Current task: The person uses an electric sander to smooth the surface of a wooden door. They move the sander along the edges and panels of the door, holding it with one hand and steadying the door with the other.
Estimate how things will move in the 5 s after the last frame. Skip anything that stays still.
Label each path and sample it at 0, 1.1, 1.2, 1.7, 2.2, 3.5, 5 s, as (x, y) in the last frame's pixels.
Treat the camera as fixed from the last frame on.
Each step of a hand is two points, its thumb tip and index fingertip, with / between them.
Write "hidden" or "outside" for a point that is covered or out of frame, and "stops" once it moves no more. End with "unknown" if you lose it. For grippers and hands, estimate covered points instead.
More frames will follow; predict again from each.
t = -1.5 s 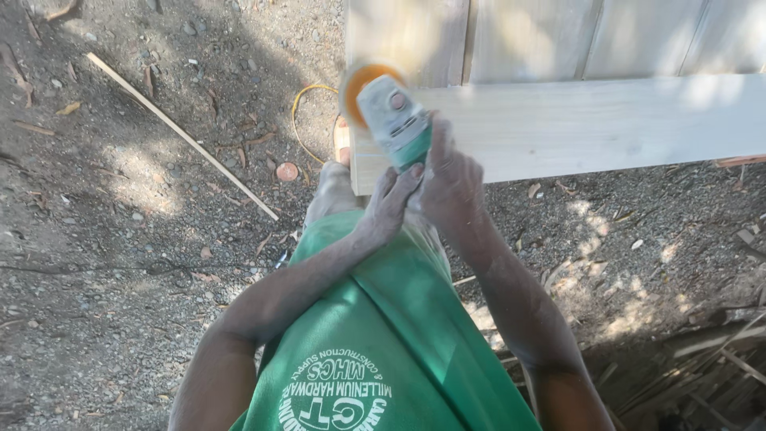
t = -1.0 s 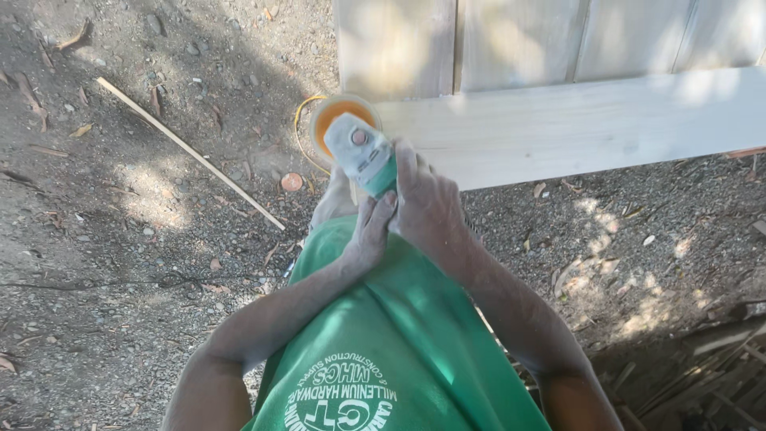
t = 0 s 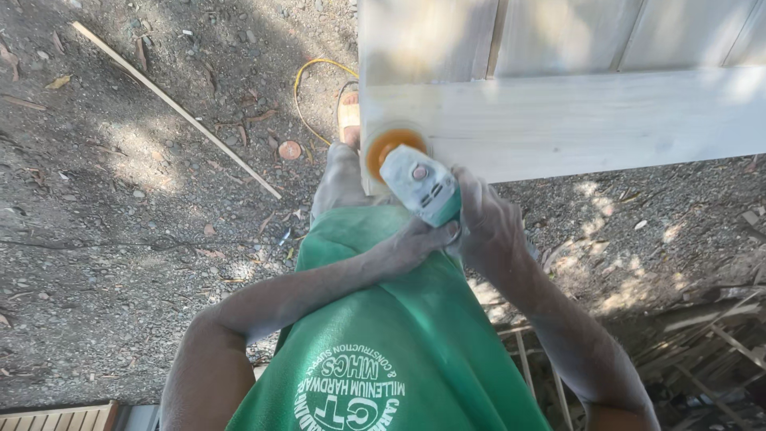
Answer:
green and grey electric sander with orange disc: (429, 195) (412, 134) (413, 167) (576, 148) (573, 149) outside (639, 172)
left hand: (457, 227)/(463, 226) (429, 176)/(442, 174) (432, 204)/(439, 211) (417, 145)/(425, 99) (441, 146)/(437, 75) (686, 160)/(714, 101) (388, 126)/(363, 83)
right hand: (439, 219)/(457, 167) (436, 171)/(454, 120) (436, 202)/(458, 148) (540, 169)/(606, 148) (543, 178)/(600, 155) outside (603, 193)/(669, 171)

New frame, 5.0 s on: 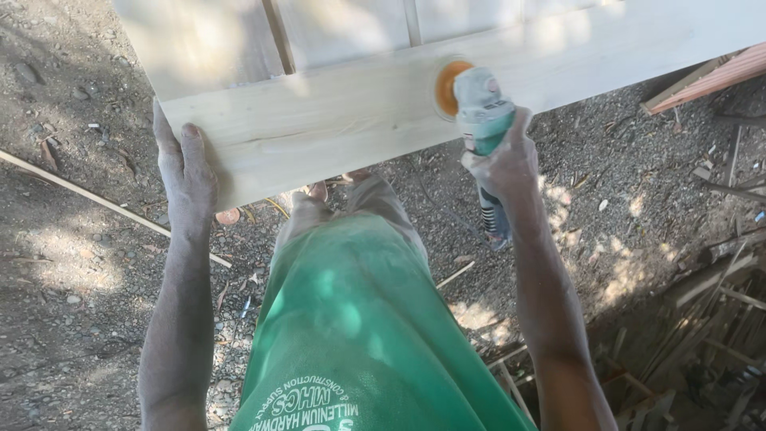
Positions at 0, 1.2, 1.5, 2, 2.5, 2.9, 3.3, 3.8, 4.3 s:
green and grey electric sander with orange disc: (483, 119) (403, 143) (366, 136) (359, 130) (306, 145) (302, 169) (278, 199) (272, 178) (240, 199)
left hand: (189, 124)/(159, 91) (178, 124)/(165, 94) (179, 127)/(165, 96) (179, 124)/(164, 93) (149, 120)/(193, 94) (125, 137)/(199, 109) (113, 140)/(195, 116) (109, 132)/(199, 116) (101, 132)/(199, 125)
right hand: (464, 149)/(508, 109) (399, 173)/(427, 131) (368, 176)/(391, 126) (364, 174)/(387, 118) (320, 191)/(329, 132) (306, 209)/(322, 155) (310, 228)/(300, 177) (297, 206)/(296, 162) (289, 221)/(260, 168)

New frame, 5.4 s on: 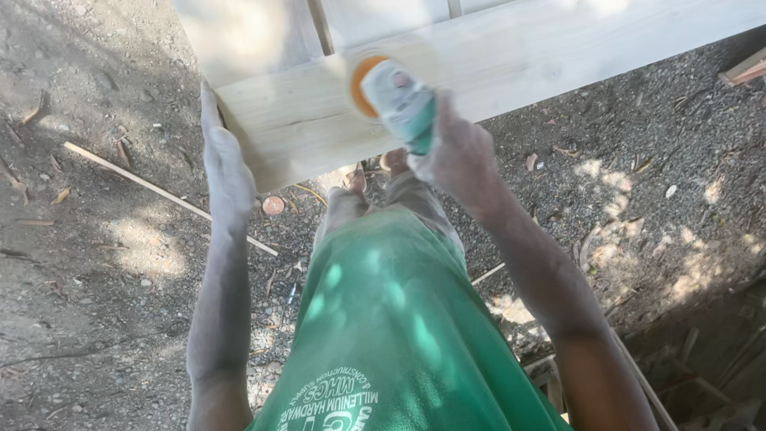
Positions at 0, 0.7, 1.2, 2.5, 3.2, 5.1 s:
green and grey electric sander with orange disc: (409, 111) (323, 167) (535, 106) (444, 91) outside (602, 20)
left hand: (210, 127)/(199, 92) (238, 85)/(213, 34) (323, 125)/(267, 65) (345, 115)/(292, 67) (478, 77)/(421, 30) (401, 4)/outside
right hand: (408, 157)/(436, 99) (351, 209)/(361, 153) (517, 141)/(561, 101) (445, 141)/(474, 82) (688, 35)/outside (587, 57)/(632, 11)

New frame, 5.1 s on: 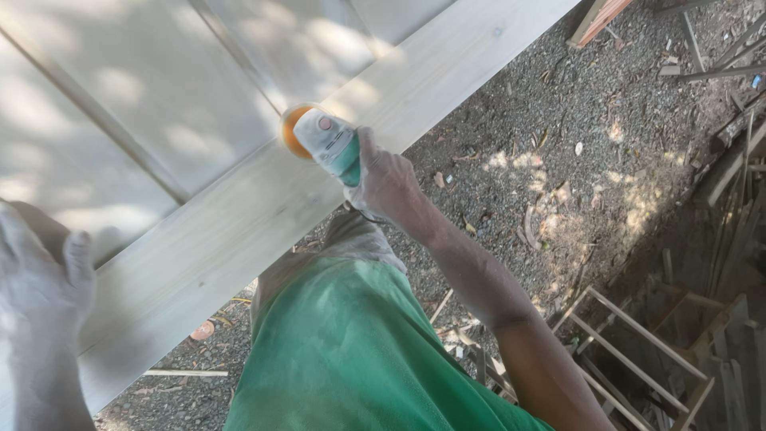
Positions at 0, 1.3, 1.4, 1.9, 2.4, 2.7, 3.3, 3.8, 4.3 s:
green and grey electric sander with orange disc: (339, 150) outside outside (518, 23) (399, 134) (317, 206) (435, 119) (542, 26) outside
left hand: (109, 236)/(26, 210) (441, 95)/(408, 57) (436, 97)/(406, 59) (343, 163)/(285, 140) (245, 224)/(181, 209) (208, 237)/(168, 214) (317, 197)/(252, 169) (425, 123)/(376, 89) (507, 57)/(473, 19)
right hand: (346, 180)/(358, 136) outside outside (505, 51)/(537, 7) (407, 167)/(413, 121) (348, 235)/(337, 185) (439, 148)/(455, 104) (535, 60)/(563, 14) outside

